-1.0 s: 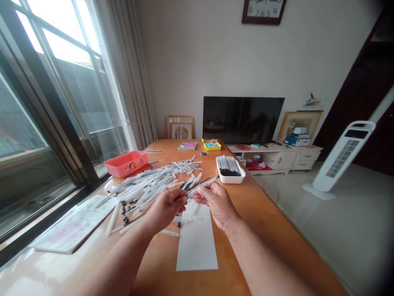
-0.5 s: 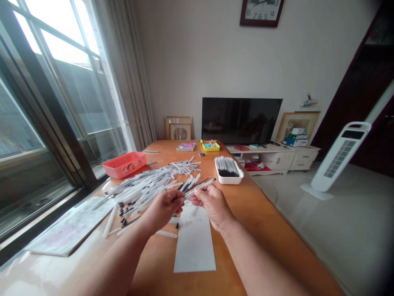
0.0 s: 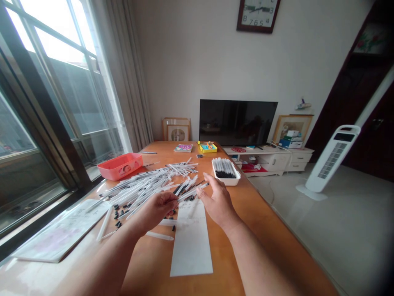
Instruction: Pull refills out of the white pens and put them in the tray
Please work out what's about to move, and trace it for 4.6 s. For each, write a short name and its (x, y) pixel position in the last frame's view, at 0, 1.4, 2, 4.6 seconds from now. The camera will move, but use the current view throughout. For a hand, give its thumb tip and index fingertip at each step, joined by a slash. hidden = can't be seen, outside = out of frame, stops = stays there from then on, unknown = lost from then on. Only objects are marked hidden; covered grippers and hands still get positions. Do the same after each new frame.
white pen with black end: (192, 192) hidden (214, 203) (203, 187)
left hand: (182, 203)/(180, 207) (166, 189)/(165, 189) (167, 191)/(166, 190) (167, 192)/(170, 193)

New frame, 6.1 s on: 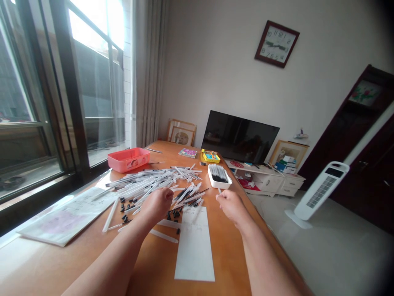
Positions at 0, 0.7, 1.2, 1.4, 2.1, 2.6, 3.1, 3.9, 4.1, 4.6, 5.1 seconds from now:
white pen with black end: hidden hidden hidden hidden hidden hidden (194, 200) (204, 196) (204, 197) (202, 200) (196, 200)
left hand: (172, 197)/(174, 199) (175, 205)/(177, 207) (175, 203)/(176, 207) (174, 200)/(174, 204) (184, 195)/(182, 201) (150, 202)/(151, 203) (183, 199)/(181, 201) (195, 206)/(192, 208) (195, 206)/(192, 209) (197, 208)/(194, 210) (190, 202)/(190, 204)
right hand: (218, 197)/(219, 203) (213, 201)/(215, 208) (210, 202)/(211, 209) (210, 203)/(208, 206) (209, 200)/(205, 199) (219, 193)/(216, 197) (221, 192)/(220, 192) (220, 191)/(218, 191) (220, 191)/(217, 191) (214, 193)/(212, 194) (206, 199)/(202, 198)

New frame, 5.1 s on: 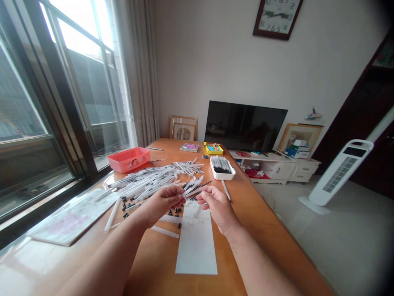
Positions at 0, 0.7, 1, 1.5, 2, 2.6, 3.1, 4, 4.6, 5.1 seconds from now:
white pen with black end: (192, 193) (181, 192) (187, 194) (192, 195) (191, 196) (191, 198) (192, 199) (193, 200) (195, 189) (192, 190)
left hand: (185, 196)/(187, 198) (180, 191)/(181, 192) (183, 194)/(184, 195) (187, 199)/(189, 201) (188, 201)/(189, 202) (189, 205)/(191, 206) (189, 206)/(191, 207) (191, 206)/(192, 207) (183, 185)/(186, 196) (182, 185)/(187, 188)
right hand: (203, 192)/(200, 191) (181, 226)/(178, 227) (194, 200)/(193, 200) (199, 192)/(199, 191) (198, 193)/(197, 192) (195, 198)/(197, 202) (197, 196)/(199, 206) (199, 195)/(202, 209) (208, 187)/(207, 197) (205, 187)/(202, 201)

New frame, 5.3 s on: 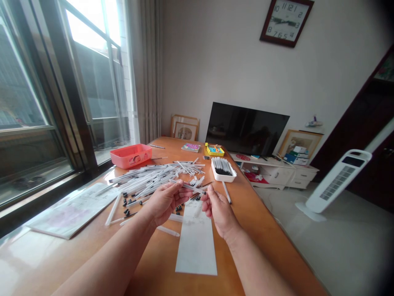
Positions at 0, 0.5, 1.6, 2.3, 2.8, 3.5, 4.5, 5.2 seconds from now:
white pen with black end: (196, 189) (195, 189) (193, 188) (193, 189) (192, 185) (204, 185) stops
left hand: (184, 183)/(188, 185) (185, 183)/(190, 186) (184, 182)/(188, 184) (184, 182)/(188, 185) (183, 183)/(188, 187) (152, 171)/(150, 176) (156, 193)/(161, 190) (161, 201)/(165, 200)
right hand: (211, 185)/(203, 200) (207, 187)/(205, 199) (208, 188)/(203, 199) (208, 187)/(203, 198) (207, 190)/(204, 197) (214, 188)/(213, 196) (219, 190)/(220, 193) (218, 189)/(219, 193)

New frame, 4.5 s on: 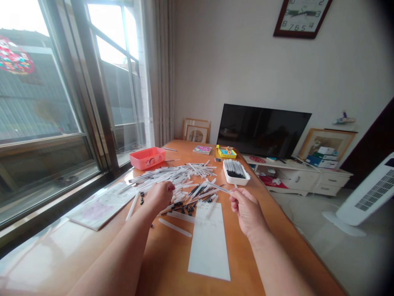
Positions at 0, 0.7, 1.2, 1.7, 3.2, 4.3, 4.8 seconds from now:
white pen with black end: (219, 188) (222, 188) (219, 189) (213, 192) (204, 194) (245, 186) (244, 193)
left hand: (170, 193)/(174, 191) (174, 201)/(178, 200) (188, 190)/(187, 190) (191, 189)/(193, 189) (195, 184)/(194, 187) (185, 178)/(182, 177) (184, 178)/(182, 179)
right hand: (231, 192)/(233, 195) (231, 191)/(232, 195) (228, 192)/(229, 197) (225, 195)/(225, 197) (206, 203)/(202, 204) (249, 193)/(247, 197) (248, 200)/(247, 205)

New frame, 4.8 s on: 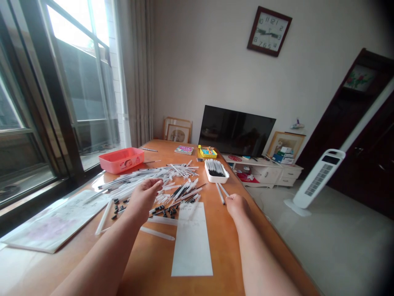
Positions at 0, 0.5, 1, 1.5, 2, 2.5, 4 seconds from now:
left hand: (166, 181)/(164, 182) (165, 181)/(163, 183) (160, 179)/(159, 181) (154, 185)/(153, 185) (158, 211)/(162, 210) (161, 209)/(165, 211) (190, 199)/(188, 200)
right hand: (228, 197)/(227, 202) (228, 200)/(227, 206) (227, 200)/(226, 205) (228, 199)/(226, 202) (222, 192)/(220, 193) (219, 193)/(216, 195) (196, 203)/(191, 201)

